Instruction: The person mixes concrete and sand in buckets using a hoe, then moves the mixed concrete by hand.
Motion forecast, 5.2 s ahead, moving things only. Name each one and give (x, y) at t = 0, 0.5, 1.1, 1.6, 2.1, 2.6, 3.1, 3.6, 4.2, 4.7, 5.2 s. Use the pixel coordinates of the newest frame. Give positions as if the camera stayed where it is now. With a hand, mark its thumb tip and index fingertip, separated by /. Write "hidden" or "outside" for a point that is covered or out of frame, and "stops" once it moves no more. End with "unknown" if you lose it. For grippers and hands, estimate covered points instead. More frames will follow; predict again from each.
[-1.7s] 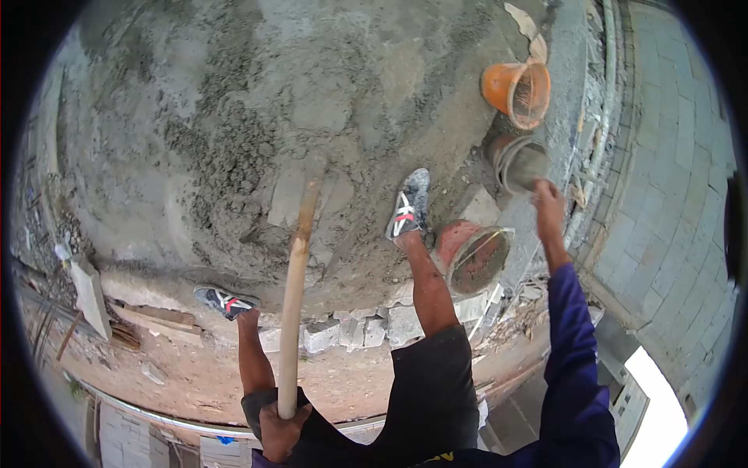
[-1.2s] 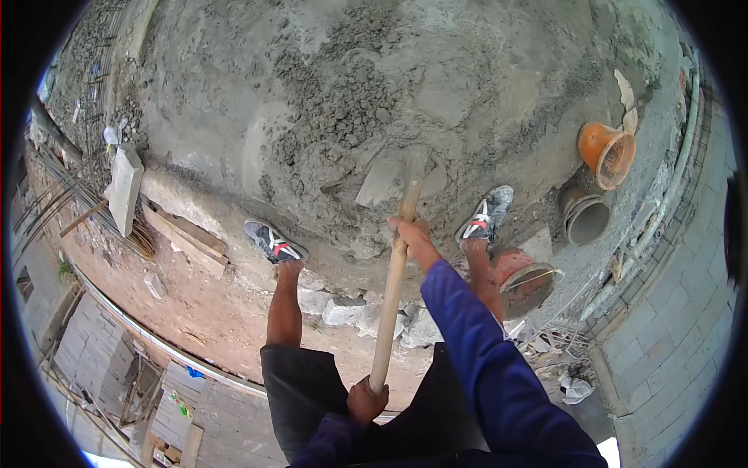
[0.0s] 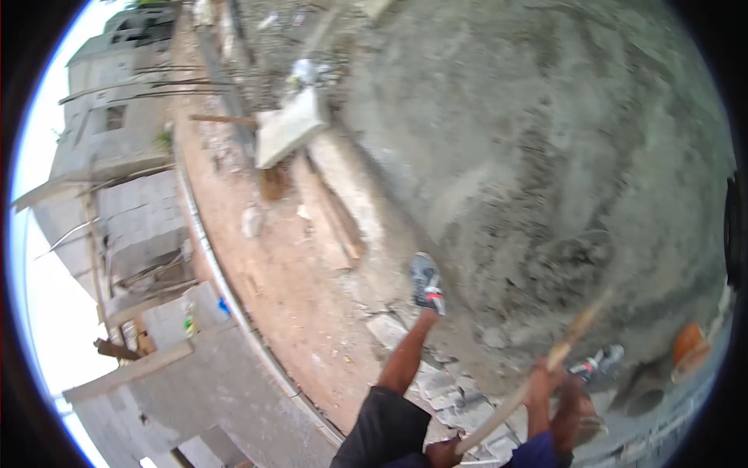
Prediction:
wooden-handled hoe: (552, 363) (569, 173) (555, 371) (478, 238) (544, 350) (604, 286) (506, 388) (594, 323) (529, 354) (545, 394) (469, 388)
left hand: (465, 438)/(466, 425) (542, 302)/(535, 288) (457, 363)/(456, 354) (493, 363)/(488, 357) (469, 346)/(464, 332) (513, 408)/(516, 394) (356, 389)/(359, 384) (509, 412)/(505, 407) (438, 411)/(431, 401) (408, 414)/(404, 408) (430, 330)/(422, 340)
right hand: (544, 352)/(554, 347) (562, 159)/(565, 168) (541, 367)/(549, 365) (467, 223)/(473, 222) (528, 359)/(541, 347) (610, 255)/(609, 259) (529, 367)/(533, 368) (607, 288)/(611, 289) (550, 329)/(548, 330) (575, 369)/(577, 371) (483, 386)/(482, 390)

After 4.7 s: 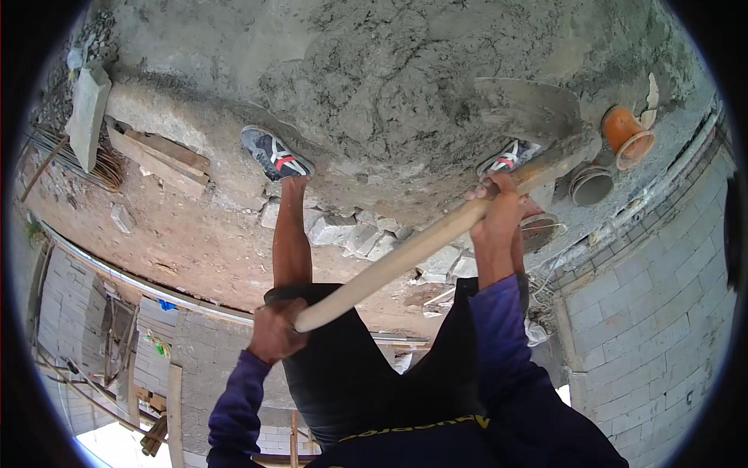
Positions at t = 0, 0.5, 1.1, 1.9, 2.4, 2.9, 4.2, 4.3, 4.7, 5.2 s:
wooden-handled hoe: (458, 222) (359, 250) (487, 170) (421, 190) (359, 150) (428, 155) (435, 172) (416, 187) (405, 198) (321, 198)
left hand: (306, 321)/(296, 317) (227, 224)/(229, 240) (342, 229)/(313, 237) (386, 309)/(355, 308) (177, 224)/(173, 217) (406, 285)/(389, 284) (391, 288)/(378, 287) (386, 310)/(367, 311) (395, 325)/(363, 323) (180, 276)/(177, 269)
right hand: (487, 175)/(492, 177) (387, 231)/(389, 235) (506, 135)/(511, 142) (420, 150)/(423, 152) (386, 120)/(394, 123) (431, 109)/(434, 110) (441, 134)/(444, 137) (415, 152)/(417, 155) (400, 151)/(402, 155) (345, 173)/(351, 175)

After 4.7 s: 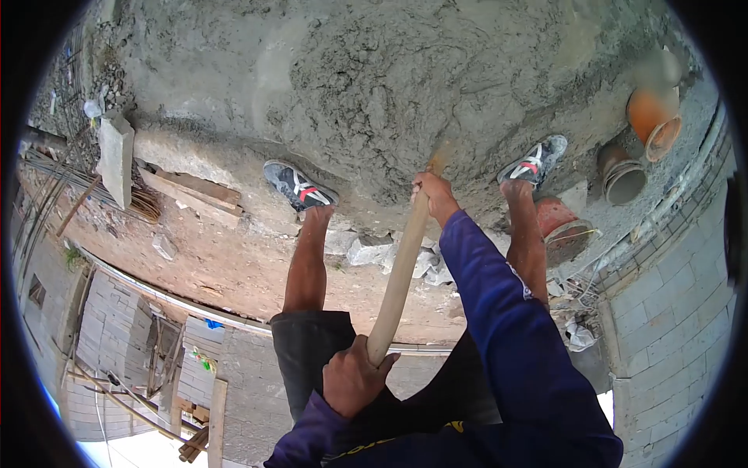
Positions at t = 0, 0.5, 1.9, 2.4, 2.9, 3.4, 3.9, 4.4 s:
wooden-handled hoe: (415, 228) (329, 237) (451, 205) (414, 189) (381, 106) (444, 217) (400, 183) (447, 209)
left hand: (400, 357)/(370, 354) (212, 308)/(208, 302) (435, 334)/(428, 336) (463, 326)/(451, 341) (411, 255)/(405, 263) (451, 349)/(444, 352) (322, 276)/(306, 265) (339, 363)/(329, 364)
right hand: (413, 176)/(416, 179) (347, 212)/(354, 213) (430, 172)/(440, 161) (396, 160)/(409, 152) (350, 51)/(359, 50) (425, 195)/(434, 189) (435, 131)/(440, 131) (438, 189)/(444, 190)

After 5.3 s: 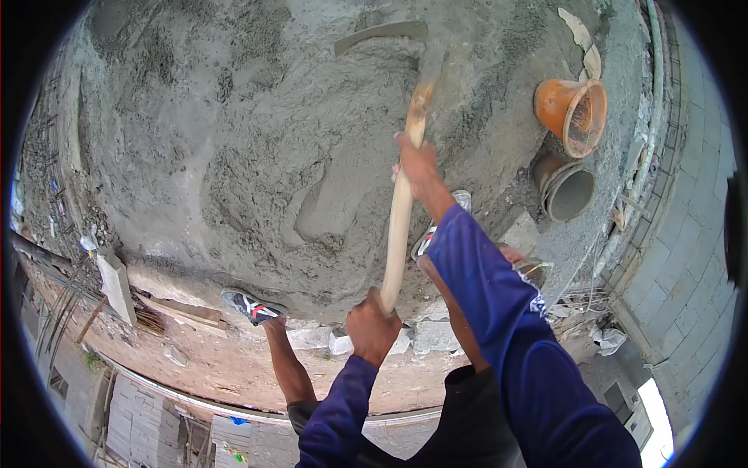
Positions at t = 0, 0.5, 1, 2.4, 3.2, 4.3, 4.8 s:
wooden-handled hoe: (409, 158) (325, 109) (354, 175) (349, 285) (387, 279) (388, 219) (362, 214)
left hand: (388, 307)/(379, 298) (331, 257)/(315, 248) (359, 326)/(348, 317) (310, 395)/(303, 389) (374, 406)/(368, 402) (331, 383)/(315, 379) (331, 381)/(313, 376)
right hand: (397, 133)/(403, 142) (309, 58)/(323, 64) (332, 154)/(343, 156) (324, 250)/(342, 239) (355, 262)/(368, 250) (564, 263)/(567, 259) (553, 201)/(545, 197)

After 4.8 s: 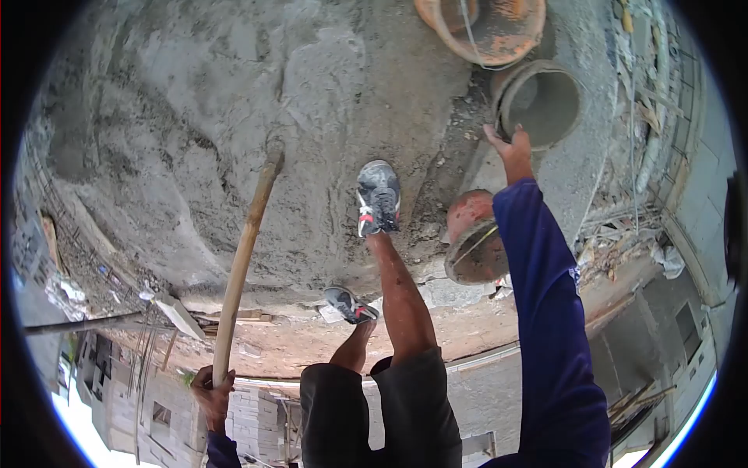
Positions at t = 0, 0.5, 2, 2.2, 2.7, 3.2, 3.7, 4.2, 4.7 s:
wooden-handled hoe: (245, 246) (216, 294) (217, 263) (213, 267) (195, 304) (273, 280) (280, 276) (210, 232) (195, 335)
small cement-coated grey bucket: (540, 105) (542, 172) (126, 6) outside outside stops
wide cement-coated grey bucket: (500, 91) (494, 197) (207, 54) stops
left hand: (231, 374)/(223, 370) (226, 378)/(215, 374) (214, 369)/(205, 367) (213, 370)/(207, 369) (212, 373)/(206, 371) (318, 386)/(306, 380) (389, 365)/(383, 361) (255, 335)/(264, 323) outside/(168, 431)
right hand: (519, 125)/(509, 122) (569, 224)/(565, 211) outside outside (300, 70)/(309, 74) (262, 225)/(275, 219) (237, 286)/(236, 280) (204, 182)/(211, 181) (229, 238)/(229, 237)

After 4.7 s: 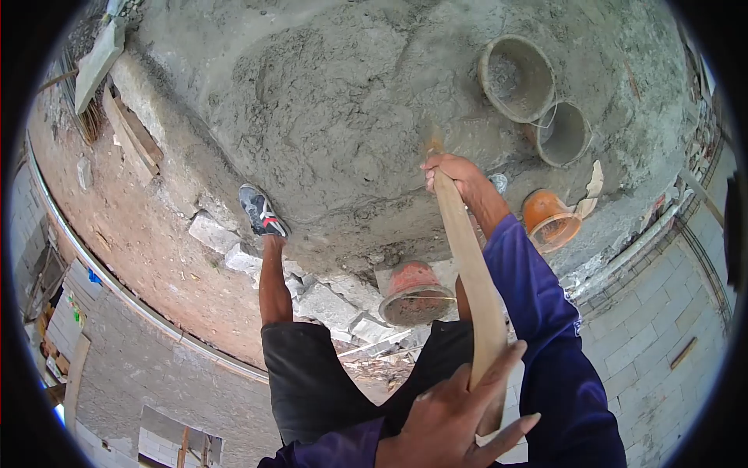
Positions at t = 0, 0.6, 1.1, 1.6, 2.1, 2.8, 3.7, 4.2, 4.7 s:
wooden-handled hoe: (458, 228) (566, 195) (537, 178) (400, 122) (401, 227) (523, 169) (436, 176) (496, 249) (636, 264)
left hand: (527, 413)/(512, 344) (484, 361)/(479, 317) (417, 280)/(415, 258) (397, 235)/(377, 227) (444, 396)/(412, 310) (419, 308)/(419, 265) (441, 292)/(424, 277) (547, 401)/(537, 343) (609, 457)/(628, 402)
right hand: (425, 162)/(427, 163) (561, 131)/(561, 130) (549, 138)/(557, 136) (402, 63)/(405, 67) (385, 161)/(387, 160) (530, 128)/(537, 129) (431, 133)/(436, 138) (457, 177)/(457, 177) (606, 211)/(600, 208)

